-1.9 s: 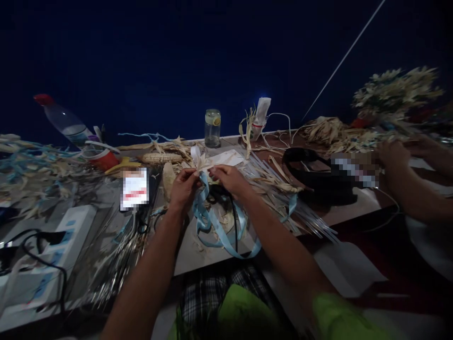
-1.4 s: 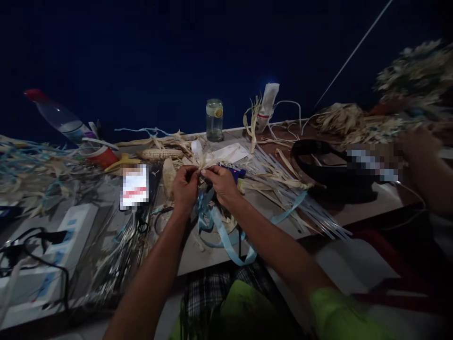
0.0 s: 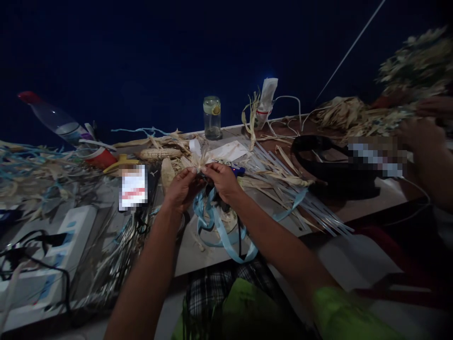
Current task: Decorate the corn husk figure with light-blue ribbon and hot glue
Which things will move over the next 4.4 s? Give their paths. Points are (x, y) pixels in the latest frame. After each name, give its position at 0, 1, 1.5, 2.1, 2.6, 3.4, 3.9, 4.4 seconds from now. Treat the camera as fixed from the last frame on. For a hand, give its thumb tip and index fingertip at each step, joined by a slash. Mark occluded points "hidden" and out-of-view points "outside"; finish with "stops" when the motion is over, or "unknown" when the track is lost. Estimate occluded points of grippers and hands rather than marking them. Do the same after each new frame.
right hand: (201, 167)/(204, 171) (203, 171)/(200, 173) (202, 175)/(201, 177) (200, 175)/(201, 178) (200, 175)/(204, 179) (203, 171)/(205, 177) (202, 177)/(201, 179) (203, 178)/(200, 176)

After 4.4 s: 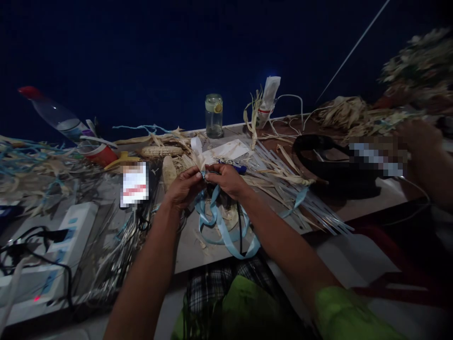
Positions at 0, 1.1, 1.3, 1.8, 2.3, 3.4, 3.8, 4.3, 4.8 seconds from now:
left hand: (204, 176)/(206, 169) (205, 171)/(200, 171) (202, 174)/(200, 170) (205, 174)/(202, 174) (207, 174)/(205, 170) (205, 174)/(201, 175) (205, 175)/(202, 175) (206, 178)/(206, 176) (204, 178)/(197, 175)
right hand: (205, 176)/(202, 174) (203, 178)/(204, 182) (204, 176)/(204, 178) (206, 175)/(205, 177) (206, 174)/(207, 178) (205, 171)/(206, 179) (206, 168)/(210, 176) (209, 161)/(213, 173) (207, 164)/(212, 178)

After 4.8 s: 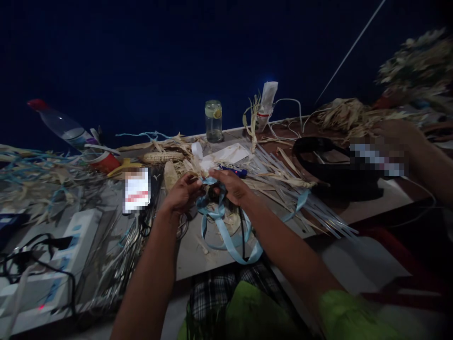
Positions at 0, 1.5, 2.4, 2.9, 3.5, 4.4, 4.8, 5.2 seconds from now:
left hand: (205, 183)/(199, 180) (208, 179)/(203, 178) (207, 180)/(205, 178) (207, 179)/(203, 183) (209, 185)/(205, 187) (208, 183)/(208, 180) (207, 182)/(208, 176) (212, 185)/(212, 179)
right hand: (208, 169)/(212, 183) (208, 184)/(206, 184) (205, 182)/(207, 183) (205, 180)/(212, 182) (204, 182)/(213, 185) (209, 174)/(217, 180) (214, 178)/(218, 186) (256, 178)/(254, 182)

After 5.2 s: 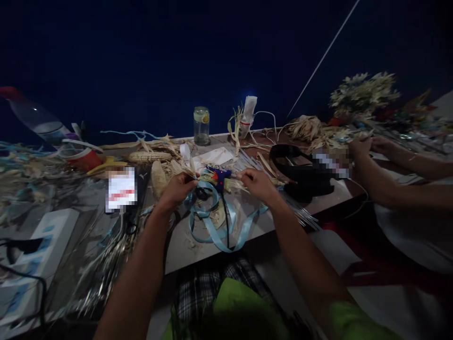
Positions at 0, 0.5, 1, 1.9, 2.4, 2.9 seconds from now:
long light-blue ribbon: (210, 225) (209, 224) (207, 224) (203, 219) (202, 219) (197, 207)
blue hot glue gun: (220, 177) (221, 177) (216, 180) (236, 162) (233, 156) (229, 163)
left hand: (200, 183)/(200, 178) (198, 182)/(198, 182) (197, 182)/(197, 182) (196, 183)/(196, 185) (195, 182)/(194, 185) (192, 179)/(189, 180)
right hand: (239, 177)/(237, 181) (217, 180)/(224, 191) (222, 176)/(226, 183) (234, 158)/(233, 164) (228, 166)/(221, 163) (221, 178)/(219, 180)

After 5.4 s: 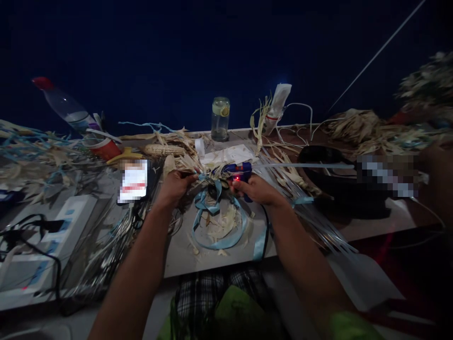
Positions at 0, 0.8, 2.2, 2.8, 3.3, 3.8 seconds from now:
right hand: (230, 182)/(232, 193) (232, 181)/(232, 189) (204, 180)/(206, 184) (205, 182)/(208, 184) (205, 180)/(210, 182) (213, 172)/(212, 177)

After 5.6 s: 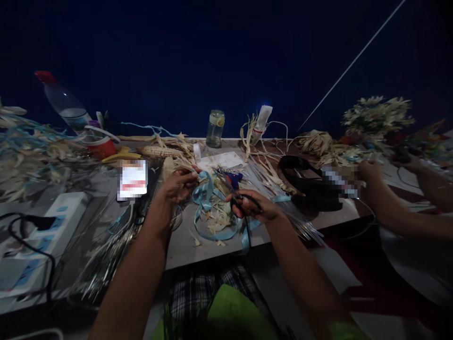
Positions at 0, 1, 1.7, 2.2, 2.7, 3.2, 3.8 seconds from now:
black-handled scissors: (237, 197) (221, 197) (221, 198) (220, 198) (217, 198) (216, 202) (215, 203)
left hand: (199, 175)/(196, 171) (204, 176)/(201, 175) (204, 177)/(202, 175) (205, 179)/(202, 178) (206, 181)/(202, 181) (208, 181)/(201, 184) (207, 183)/(198, 189)
right hand: (241, 200)/(226, 201) (223, 204)/(214, 204) (226, 206)/(214, 206) (225, 206)/(214, 208) (219, 206)/(213, 210) (217, 209)/(214, 214) (214, 209)/(214, 216)

